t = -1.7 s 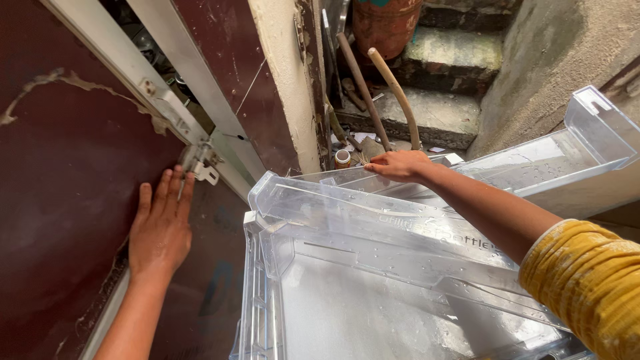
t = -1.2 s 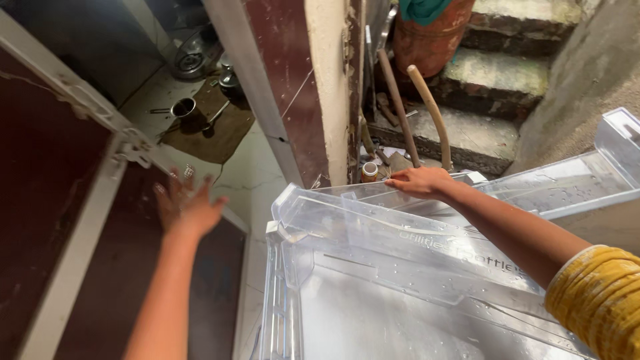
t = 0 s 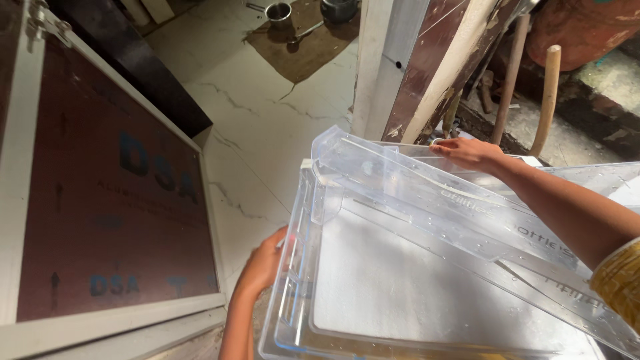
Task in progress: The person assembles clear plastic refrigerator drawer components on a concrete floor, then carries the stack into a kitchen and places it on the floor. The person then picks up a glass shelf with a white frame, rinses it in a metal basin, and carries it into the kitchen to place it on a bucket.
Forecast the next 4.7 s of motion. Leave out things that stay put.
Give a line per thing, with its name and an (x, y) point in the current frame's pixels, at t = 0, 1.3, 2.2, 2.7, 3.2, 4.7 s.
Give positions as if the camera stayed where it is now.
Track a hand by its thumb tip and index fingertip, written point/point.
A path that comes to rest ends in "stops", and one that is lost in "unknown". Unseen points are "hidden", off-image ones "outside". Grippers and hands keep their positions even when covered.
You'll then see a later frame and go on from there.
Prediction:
stack of clear plastic fridge drawers and racks: (440, 250) (387, 272) (302, 198) (274, 141) (245, 91) outside
left hand: (294, 237)/(294, 225) (245, 296)/(246, 277) (163, 185)/(180, 191) (156, 114)/(171, 110) (152, 47)/(168, 40) outside
right hand: (432, 150)/(436, 145) (367, 170)/(371, 164) (318, 110)/(331, 106) (315, 71)/(332, 80) (305, 38)/(323, 51) outside

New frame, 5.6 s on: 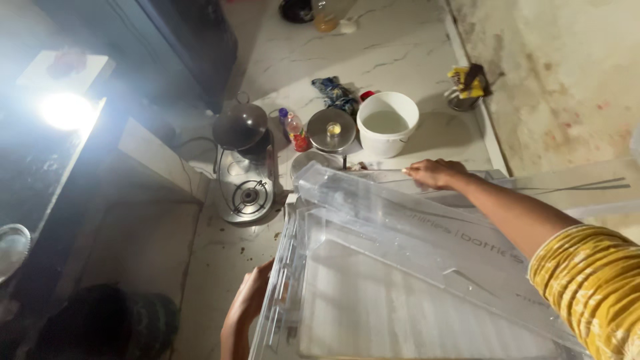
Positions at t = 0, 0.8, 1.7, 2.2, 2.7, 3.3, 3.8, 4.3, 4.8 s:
stack of clear plastic fridge drawers and racks: (410, 270) (441, 127) (421, 33) (407, 2) outside outside outside outside (302, 42)
left hand: (279, 280)/(286, 267) (348, 118)/(348, 118) (355, 69)/(349, 69) (369, 69)/(357, 68) (361, 8)/(355, 12) outside outside (315, 2)/(304, 1) (304, 78)/(300, 88)
right hand: (402, 173)/(407, 173) (442, 72)/(450, 87) outside/(408, 1) outside outside outside outside outside (269, 42)/(274, 43)

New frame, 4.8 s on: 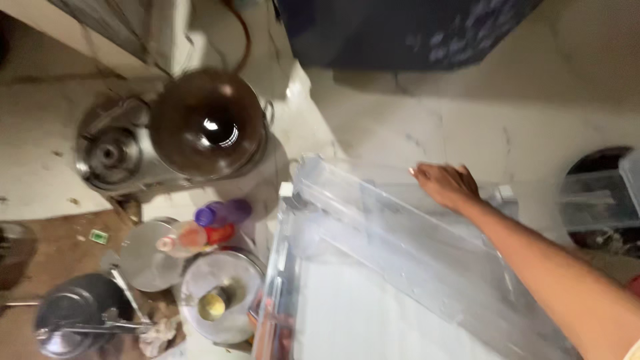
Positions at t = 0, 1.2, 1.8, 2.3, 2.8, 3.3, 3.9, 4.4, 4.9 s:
stack of clear plastic fridge drawers and racks: (400, 275) (341, 252) (348, 248) (347, 258) (341, 256) (340, 255) (346, 256) (332, 258) (332, 258)
left hand: (277, 284)/(265, 268) (222, 248)/(232, 244) (358, 210)/(352, 184) (369, 233)/(364, 205) (363, 227)/(355, 210) (356, 230)/(349, 210) (355, 237)/(348, 211) (314, 262)/(292, 240) outside
right hand: (415, 176)/(422, 187) (375, 173)/(380, 180) (373, 194)/(383, 171) (394, 211)/(404, 179) (492, 229)/(517, 229) (458, 259)/(479, 260) (422, 232)/(434, 204) (376, 235)/(381, 199) (328, 321)/(325, 269)

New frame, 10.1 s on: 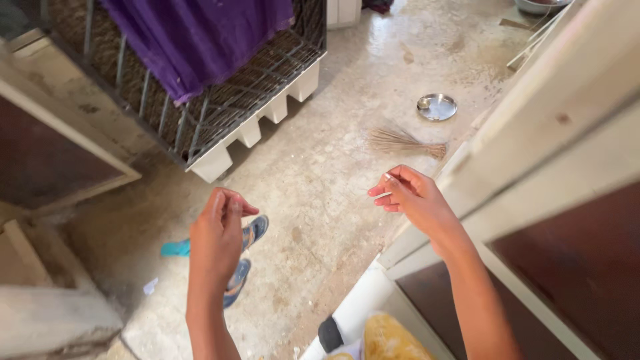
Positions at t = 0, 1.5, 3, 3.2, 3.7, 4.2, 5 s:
glass shelf with white frame: hidden (542, 38) (542, 38) (542, 38) (542, 38) (543, 36) (533, 50)
left hand: (236, 197)/(243, 207) outside outside outside (533, 1)/(541, 1) (533, 15)/(539, 15) (550, 32)/(546, 36)
right hand: (389, 179)/(382, 187) outside outside outside (538, 27)/(555, 21) (544, 31)/(556, 26) (546, 41)/(542, 51)

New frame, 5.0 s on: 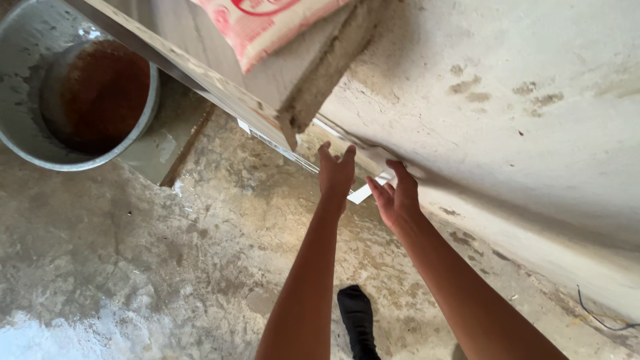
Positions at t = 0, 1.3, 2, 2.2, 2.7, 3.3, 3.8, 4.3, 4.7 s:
glass shelf with white frame: (315, 150) (269, 145) (268, 150) (267, 154) (264, 158) (270, 149) (278, 148) stops
left hand: (353, 147)/(330, 145) (333, 185)/(322, 194) (325, 190)/(312, 190) (273, 158)/(260, 159) (281, 170)/(255, 161) (309, 181)/(273, 165) (295, 162)/(281, 147) (225, 146)/(244, 122) (221, 147)/(240, 119)
right hand: (385, 162)/(393, 163) (331, 202)/(331, 188) (335, 204)/(331, 194) (335, 208)/(328, 193) (333, 209)/(326, 194) (337, 204)/(331, 191) (338, 194)/(336, 180) (338, 200)/(335, 186) (341, 205)/(338, 191)

